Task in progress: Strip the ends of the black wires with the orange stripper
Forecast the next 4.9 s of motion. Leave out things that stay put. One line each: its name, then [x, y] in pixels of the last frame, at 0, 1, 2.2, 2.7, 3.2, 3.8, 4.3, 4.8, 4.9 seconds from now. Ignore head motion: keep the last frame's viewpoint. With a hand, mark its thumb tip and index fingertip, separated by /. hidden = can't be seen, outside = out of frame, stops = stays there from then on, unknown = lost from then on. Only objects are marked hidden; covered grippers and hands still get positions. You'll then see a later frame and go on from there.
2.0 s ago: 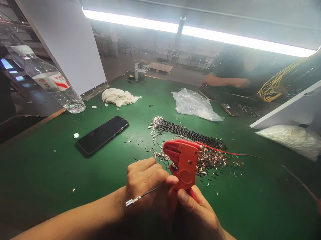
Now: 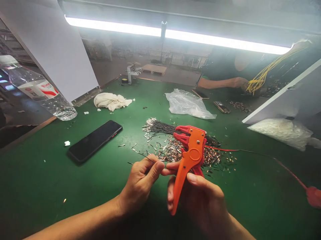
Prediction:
orange wire stripper: [191, 161] [188, 166] [184, 169] [184, 170] [186, 169] [191, 165] [190, 160] [186, 167] [186, 168]
black wire with metal terminal: [148, 159] [149, 125] [151, 136] [150, 139] [151, 138] [148, 140] [148, 140] [146, 143] [145, 143]
left hand: [163, 162]/[162, 174] [157, 120]/[156, 131] [160, 132]/[157, 142] [162, 135]/[154, 147] [162, 135]/[156, 146] [156, 133]/[152, 152] [160, 146]/[164, 139] [154, 144]/[162, 144] [154, 145]/[164, 144]
right hand: [187, 174]/[171, 168] [182, 189]/[164, 176] [180, 194]/[165, 188] [177, 188]/[170, 191] [177, 183]/[173, 193] [184, 175]/[179, 193] [184, 167]/[179, 187] [184, 182]/[175, 198] [184, 183]/[175, 197]

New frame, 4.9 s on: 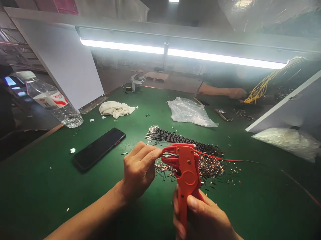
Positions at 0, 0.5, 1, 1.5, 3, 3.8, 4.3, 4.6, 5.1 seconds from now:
orange wire stripper: [189, 180] [189, 183] [190, 183] [193, 183] [196, 183] [199, 183] [193, 183] stops
right hand: [187, 197]/[178, 211] [186, 201]/[176, 205] [187, 200]/[179, 203] [190, 200]/[182, 204] [191, 194]/[186, 203] [194, 197]/[188, 207] [204, 205]/[180, 208] [201, 202]/[179, 207] [193, 200]/[182, 205]

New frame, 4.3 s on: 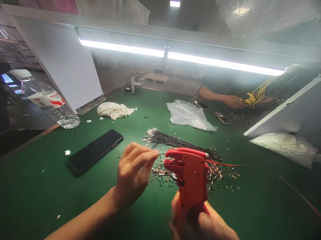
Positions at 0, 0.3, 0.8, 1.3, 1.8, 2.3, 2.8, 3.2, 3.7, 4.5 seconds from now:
orange wire stripper: [192, 192] [193, 190] [192, 190] [194, 190] [196, 185] [169, 188] [160, 206] stops
black wire with metal terminal: [146, 157] [149, 159] [150, 159] [150, 159] [150, 155] [146, 156] [155, 168] [159, 179] [161, 181] [162, 181]
left hand: [155, 156]/[161, 156] [155, 157]/[164, 159] [152, 156]/[164, 160] [154, 155]/[163, 159] [153, 154]/[158, 156] [150, 152]/[154, 154] [163, 167]/[169, 169] [167, 176]/[171, 181] [167, 186]/[169, 192] [168, 183]/[169, 195]
right hand: [203, 217]/[177, 217] [199, 213]/[176, 217] [191, 209]/[179, 214] [192, 208]/[183, 210] [204, 204]/[174, 206] [175, 202]/[180, 200] [156, 226]/[168, 206] [184, 179]/[181, 175] [184, 182]/[180, 187] [185, 178]/[181, 183]

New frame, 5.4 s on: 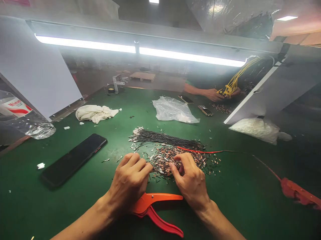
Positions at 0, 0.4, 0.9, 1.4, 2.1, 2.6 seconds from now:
black wire with metal terminal: [140, 167] [139, 165] [136, 161] [133, 159] [129, 154] [128, 153]
left hand: [147, 167]/[147, 175] [146, 164]/[145, 171] [142, 159]/[142, 166] [140, 156]/[140, 164] [136, 153]/[137, 158] [134, 152]/[136, 157]
right hand: [174, 163]/[174, 163] [172, 164]/[171, 168] [173, 162]/[175, 172] [175, 160]/[176, 171] [176, 159]/[176, 168] [177, 157]/[176, 168]

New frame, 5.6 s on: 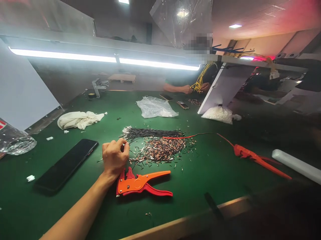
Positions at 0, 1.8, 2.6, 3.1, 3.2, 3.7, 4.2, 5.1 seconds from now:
orange wire stripper: [140, 183] [140, 183] [153, 156] [155, 147] [156, 145] [159, 145] [161, 148] [161, 149]
black wire with metal terminal: [120, 147] [123, 145] [109, 143] [124, 150] [126, 150] [126, 150] [124, 152] [128, 153]
left hand: [127, 142]/[127, 146] [131, 142]/[132, 142] [117, 138]/[116, 137] [131, 149]/[136, 145] [131, 149]/[136, 145] [132, 149]/[136, 145] [129, 151]/[137, 147] [135, 152]/[140, 146]

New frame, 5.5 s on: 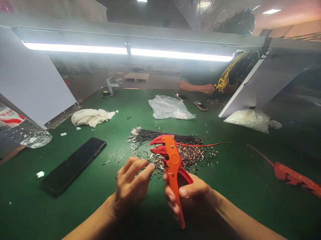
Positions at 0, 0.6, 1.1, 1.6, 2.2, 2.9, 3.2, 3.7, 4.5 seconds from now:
orange wire stripper: [174, 162] [172, 156] [177, 161] [174, 169] [175, 171] [171, 168] [171, 164] [171, 162] [176, 157]
black wire with metal terminal: [139, 173] [150, 193] [145, 176] [144, 173] [143, 175] [143, 175] [143, 175] [142, 174] [143, 178]
left hand: [148, 169]/[154, 170] [173, 199]/[178, 207] [150, 172]/[155, 171] [155, 172]/[160, 174] [154, 174]/[161, 171] [153, 173]/[159, 176] [155, 169]/[159, 173] [155, 168]/[158, 172] [158, 170]/[161, 171]
right hand: [183, 195]/[165, 179] [183, 199]/[163, 164] [189, 205]/[164, 174] [187, 208]/[161, 188] [188, 194]/[171, 201] [180, 183]/[170, 194] [180, 165]/[169, 189] [174, 163]/[170, 183] [175, 175]/[164, 172]

